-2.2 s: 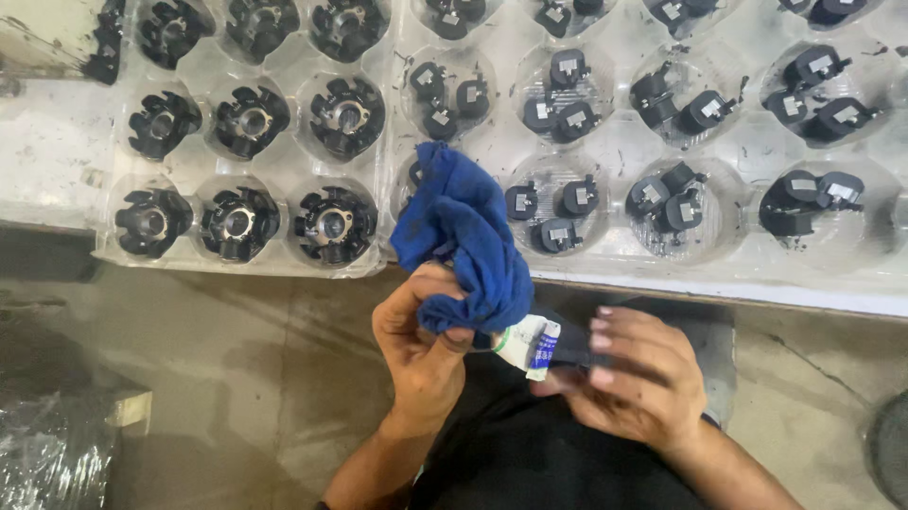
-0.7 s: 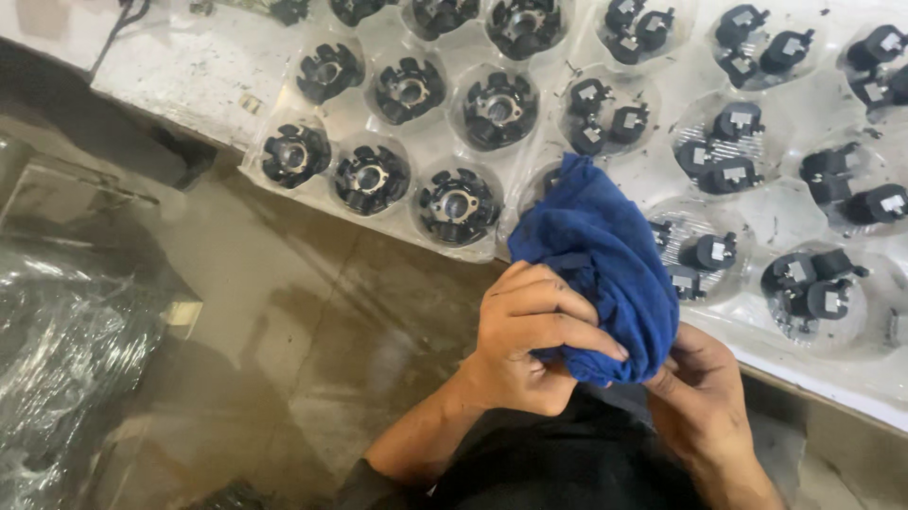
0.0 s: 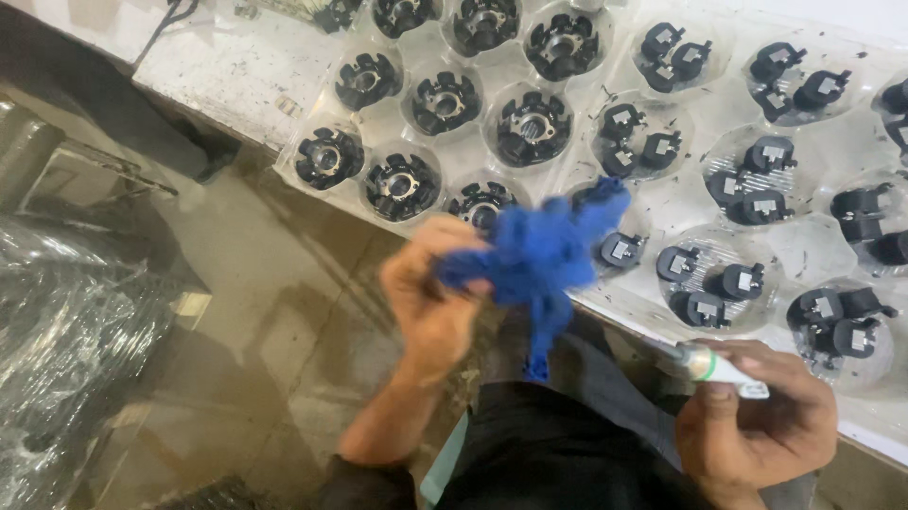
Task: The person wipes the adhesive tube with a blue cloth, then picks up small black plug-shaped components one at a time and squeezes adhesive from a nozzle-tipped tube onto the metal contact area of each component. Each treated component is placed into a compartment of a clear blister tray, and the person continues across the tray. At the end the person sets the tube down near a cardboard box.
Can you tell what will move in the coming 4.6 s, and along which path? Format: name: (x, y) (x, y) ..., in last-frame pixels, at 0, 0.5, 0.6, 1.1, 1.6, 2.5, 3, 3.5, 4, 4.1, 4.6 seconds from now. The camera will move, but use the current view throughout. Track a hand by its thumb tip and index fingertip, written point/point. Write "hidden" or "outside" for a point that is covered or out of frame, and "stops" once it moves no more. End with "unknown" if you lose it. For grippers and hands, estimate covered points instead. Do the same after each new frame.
blue cloth: (539, 258) (232, 45) (253, 9) hidden hidden hidden hidden hidden hidden hidden hidden
white adhesive tube with nozzle: (717, 368) (700, 343) (705, 353) (759, 436) (828, 491) (829, 485) (844, 507) outside (825, 507) stops
small black plug-shaped component: (856, 204) (856, 204) (856, 204) (856, 204) (856, 204) (847, 177) (785, 385) (797, 404) (794, 406) (794, 405) (785, 396)
left hand: (496, 271)/(480, 248) outside (292, 10)/outside (671, 221)/(706, 179) (830, 217)/(872, 192) (786, 196)/(830, 175) (770, 414)/(765, 347) (761, 421)/(813, 372) (755, 427)/(812, 378) (757, 428)/(812, 378) (756, 424)/(800, 368)
right hand: (718, 369)/(743, 367) (717, 354)/(716, 341) (725, 365)/(724, 350) (784, 458)/(795, 431) outside/(870, 501) (835, 509)/(869, 500) outside outside outside outside outside

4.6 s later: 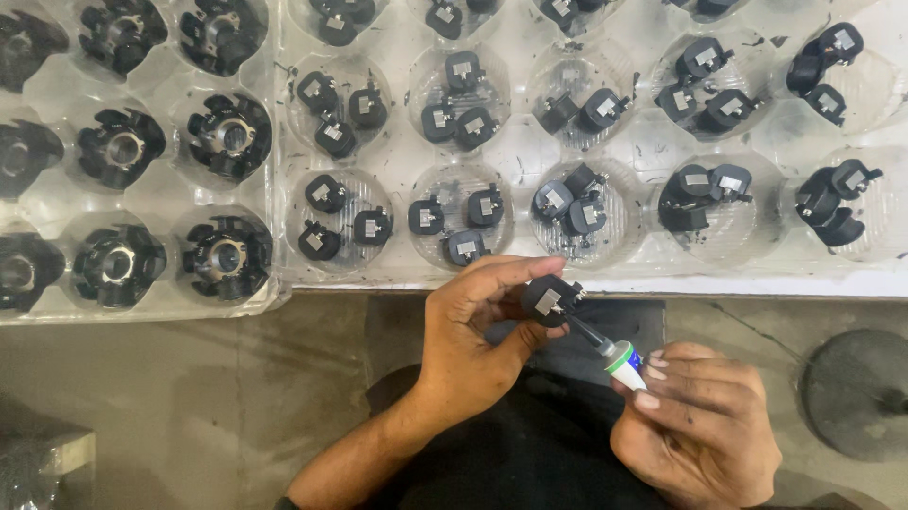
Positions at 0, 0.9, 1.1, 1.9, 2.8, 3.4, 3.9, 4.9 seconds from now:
white adhesive tube with nozzle: (624, 364) (652, 366) (644, 370) (632, 373) (665, 382) (660, 368) (671, 355) (620, 377)
small black plug-shaped component: (548, 299) (564, 324) (568, 331) (553, 344) (567, 62) (568, 71) stops
small black plug-shaped component: (558, 112) (558, 112) (558, 112) (558, 112) (558, 112) (542, 203) (529, 284) (547, 315)
left hand: (554, 325)/(557, 264) (556, 348)/(581, 298) (555, 353)/(574, 304) (525, 347)/(581, 317) (538, 56)/(559, 42) (560, 123)/(534, 92) (552, 309)/(539, 252) (545, 338)/(554, 283)
right hand: (629, 377)/(651, 391) (651, 367)/(699, 383) (644, 365)/(691, 387) (648, 371)/(673, 382) (668, 388)/(710, 395) (664, 377)/(706, 384) (664, 373)/(701, 367) (626, 390)/(650, 401)

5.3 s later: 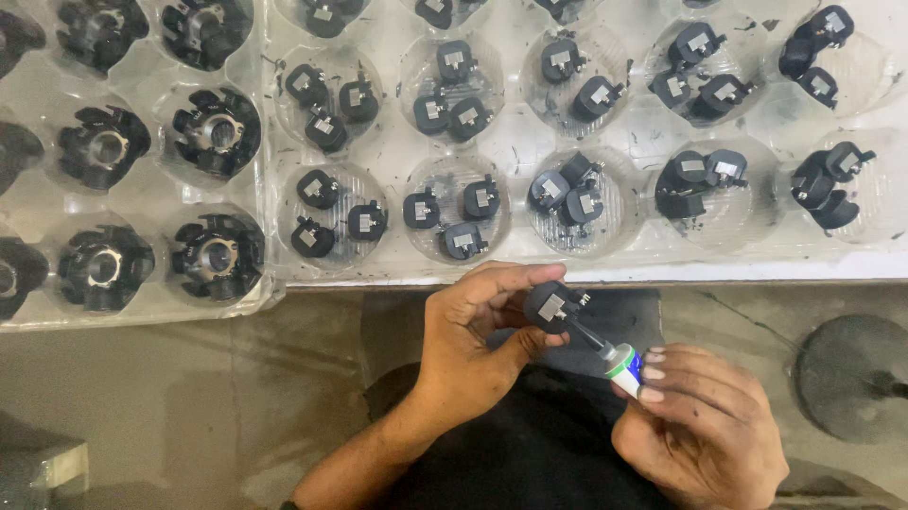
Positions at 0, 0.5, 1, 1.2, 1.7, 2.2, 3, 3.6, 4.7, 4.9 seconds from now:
white adhesive tube with nozzle: (624, 368) (617, 367) (649, 370) (643, 362) (635, 362) (676, 350) (709, 301) (744, 301) (614, 358) (618, 360)
small black plug-shaped component: (550, 306) (553, 305) (579, 333) (575, 329) (567, 328) (543, 90) (548, 104) stops
small black plug-shaped component: (583, 205) (583, 205) (583, 205) (583, 205) (583, 205) (583, 205) (583, 205) (584, 224) (545, 299) (549, 300)
left hand: (552, 333)/(558, 273) (562, 332)/(560, 274) (569, 357)/(584, 305) (565, 352)/(581, 306) (556, 342)/(577, 305) (542, 119)/(527, 73) (560, 205)/(572, 163) (587, 259)/(593, 203) (547, 321)/(553, 264) (554, 328)/(556, 264)
right hand: (634, 376)/(659, 391) (630, 376)/(650, 384) (647, 366)/(695, 385) (649, 362)/(688, 380) (650, 369)/(678, 380) (675, 349)/(722, 364) (707, 305)/(748, 315) (729, 308)/(776, 309) (623, 366)/(648, 372) (627, 372)/(651, 375)

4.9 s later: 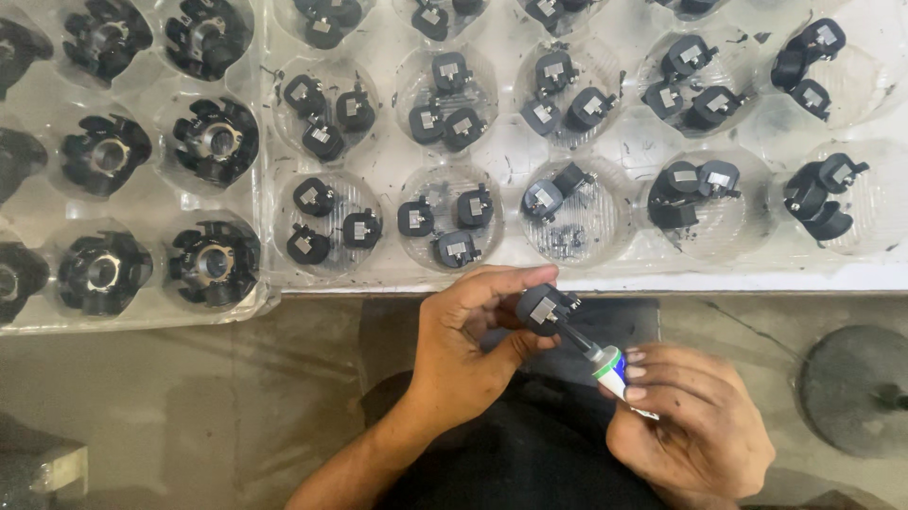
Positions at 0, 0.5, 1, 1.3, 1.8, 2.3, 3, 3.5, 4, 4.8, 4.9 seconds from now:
white adhesive tube with nozzle: (611, 370) (614, 375) (640, 358) (637, 386) (633, 396) (668, 396) (741, 382) (749, 378) (741, 369) (665, 392) (639, 387)
small black plug-shaped component: (542, 309) (541, 306) (552, 316) (570, 346) (568, 350) (556, 327) (590, 235) stops
small black plug-shaped component: (542, 198) (542, 198) (542, 198) (542, 198) (542, 198) (542, 198) (542, 198) (542, 198) (530, 206) (517, 273) (543, 300)
left hand: (547, 337)/(549, 273) (551, 338)/(549, 272) (560, 342)/(564, 286) (557, 372)/(575, 322) (555, 370)/(583, 330) (553, 351)/(560, 296) (570, 253)/(587, 216) (547, 222)/(523, 183) (534, 223)/(533, 187) (535, 308)/(529, 256) (547, 321)/(543, 263)
right hand: (621, 382)/(643, 385) (624, 388)/(647, 391) (638, 362)/(672, 375) (627, 396)/(677, 405) (622, 410)/(669, 418) (662, 398)/(721, 411) (739, 386)/(784, 405) (763, 407)/(791, 369) (743, 404)/(764, 377) (654, 407)/(709, 410) (626, 393)/(683, 407)

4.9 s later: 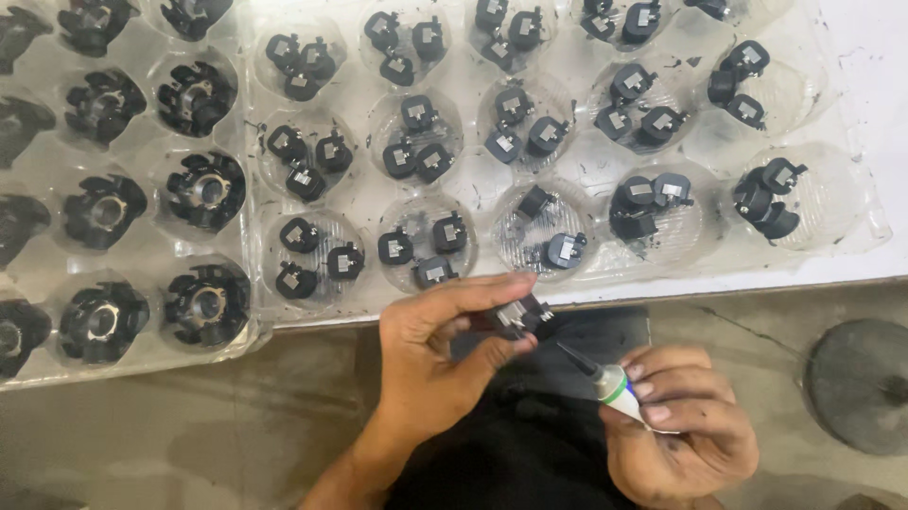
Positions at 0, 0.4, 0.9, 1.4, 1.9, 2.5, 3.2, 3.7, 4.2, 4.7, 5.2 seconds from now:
white adhesive tube with nozzle: (619, 392) (595, 387) (598, 386) (594, 384) (614, 379) (602, 374) (596, 383) (662, 367) (665, 359) (662, 367) (653, 390)
small black plug-shaped component: (516, 315) (515, 325) (524, 327) (524, 324) (534, 331) (546, 347) (536, 346) (518, 231) (518, 255) stops
small black plug-shaped component: (533, 201) (533, 201) (533, 201) (533, 201) (533, 201) (533, 201) (533, 201) (533, 201) (533, 201) (537, 204) (528, 322)
left hand: (524, 335)/(514, 280) (516, 345)/(516, 291) (522, 353)/(527, 292) (526, 353)/(528, 291) (543, 356)/(540, 297) (531, 364)/(548, 323) (512, 351)/(550, 329) (521, 258)/(508, 218) (525, 239)/(510, 201) (527, 200)/(566, 178) (541, 342)/(532, 288)
right hand: (607, 400)/(661, 409) (589, 384)/(632, 401) (610, 394)/(634, 400) (608, 396)/(629, 402) (602, 381)/(644, 392) (609, 380)/(636, 392) (616, 395)/(633, 392) (646, 361)/(698, 392) (651, 357)/(699, 372) (651, 369)/(700, 379) (644, 390)/(692, 400)

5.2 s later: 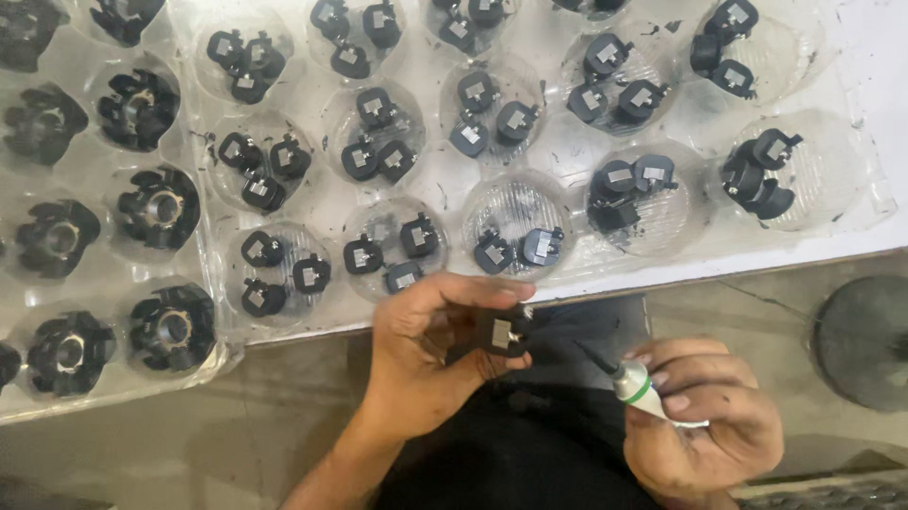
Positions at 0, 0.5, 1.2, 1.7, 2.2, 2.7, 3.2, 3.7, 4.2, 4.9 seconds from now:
white adhesive tube with nozzle: (640, 390) (590, 391) (594, 386) (625, 400) (611, 388) (614, 383) (654, 393) (704, 383) (729, 379) (644, 389)
small black plug-shaped component: (502, 330) (511, 328) (517, 322) (540, 343) (543, 352) (531, 345) (505, 190) (504, 195) stops
small black plug-shaped component: (653, 173) (653, 173) (653, 173) (653, 173) (653, 173) (653, 173) (653, 173) (653, 173) (689, 184) (550, 318)
left hand: (520, 348)/(506, 292) (510, 344)/(511, 295) (526, 348)/(522, 288) (542, 366)/(543, 310) (528, 368)/(555, 327) (517, 362)/(544, 310) (483, 207)/(514, 172) (616, 169)/(623, 153) (663, 207)/(686, 166) (548, 340)/(552, 286)
right hand: (630, 390)/(681, 398) (591, 388)/(624, 401) (604, 395)/(628, 399) (602, 399)/(660, 409) (608, 397)/(645, 403) (617, 383)/(659, 391) (647, 390)/(703, 399) (703, 384)/(754, 398) (714, 372)/(765, 405) (625, 386)/(683, 403)

